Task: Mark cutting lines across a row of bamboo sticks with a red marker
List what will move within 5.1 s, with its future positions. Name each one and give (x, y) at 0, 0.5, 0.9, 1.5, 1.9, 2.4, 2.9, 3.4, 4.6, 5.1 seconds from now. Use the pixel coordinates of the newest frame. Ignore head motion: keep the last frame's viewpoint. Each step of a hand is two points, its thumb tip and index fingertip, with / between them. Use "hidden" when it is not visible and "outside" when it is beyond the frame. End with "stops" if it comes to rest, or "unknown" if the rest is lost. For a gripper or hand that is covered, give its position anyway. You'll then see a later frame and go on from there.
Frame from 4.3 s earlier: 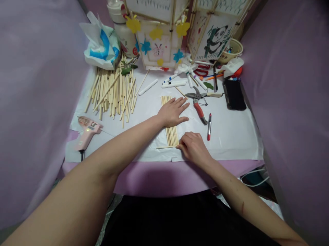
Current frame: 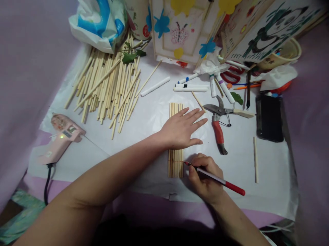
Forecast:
red marker pen: (215, 178) (212, 178) (208, 177) (207, 176) (209, 177) (208, 176) (208, 176) (208, 176) (207, 175) (210, 176)

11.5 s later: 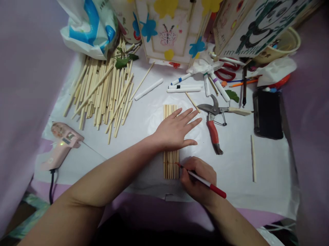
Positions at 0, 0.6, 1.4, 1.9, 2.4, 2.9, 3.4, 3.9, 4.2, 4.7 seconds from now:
red marker pen: (203, 180) (206, 178) (205, 177) (206, 177) (204, 178) (207, 176) (207, 185) (213, 210) (217, 222) outside
right hand: (185, 168)/(186, 175) (187, 166)/(188, 174) (186, 166)/(187, 173) (186, 166)/(188, 173) (186, 165)/(188, 173) (188, 165)/(191, 173) (189, 164)/(193, 170) (191, 166)/(195, 173) (192, 168)/(196, 174) (216, 179)/(211, 174)

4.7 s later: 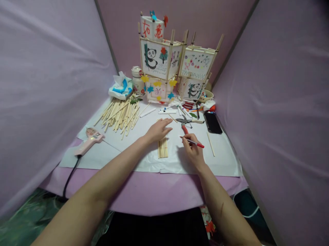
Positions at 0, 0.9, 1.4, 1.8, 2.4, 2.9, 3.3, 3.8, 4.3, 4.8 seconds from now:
red marker pen: (192, 141) (199, 138) stops
single short bamboo stick: (210, 143) (215, 138) (161, 160) (160, 159) (160, 158) (160, 158) (161, 163) (188, 149) (163, 162) (163, 159)
left hand: (172, 128)/(174, 121) (155, 134)/(159, 129) (170, 133)/(173, 128) (170, 134)/(173, 130) (170, 135)/(173, 132) (170, 135)/(173, 132) (169, 133)/(173, 129) (161, 162)/(171, 140) (165, 139)/(170, 131) (164, 139)/(168, 131)
right hand: (184, 138)/(183, 140) (219, 146)/(217, 147) (173, 158)/(172, 161) (172, 157)/(171, 161) (174, 156)/(172, 160) (174, 156)/(171, 160) (176, 158)/(172, 160) (196, 154)/(194, 154) (177, 158)/(173, 159) (176, 156)/(172, 158)

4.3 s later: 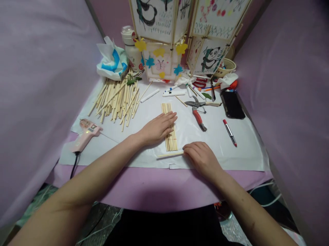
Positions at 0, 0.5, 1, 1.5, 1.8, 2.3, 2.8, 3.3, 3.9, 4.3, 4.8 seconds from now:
single short bamboo stick: (171, 156) (171, 153) (170, 152) (170, 152) (170, 152) (170, 151) (170, 151) (170, 151) (198, 133) (195, 134) (195, 134)
left hand: (173, 129)/(178, 118) (170, 129)/(175, 119) (172, 131)/(177, 123) (174, 137)/(181, 128) (174, 137)/(179, 128) unknown
right hand: (188, 153)/(183, 154) (186, 151)/(182, 153) (186, 151)/(181, 152) (185, 150)/(181, 153) (185, 151)/(181, 153) (185, 150)/(181, 153) (185, 150)/(181, 152) (184, 150)/(180, 152) (210, 141)/(207, 141) (208, 141)/(205, 142) (206, 142)/(204, 142)

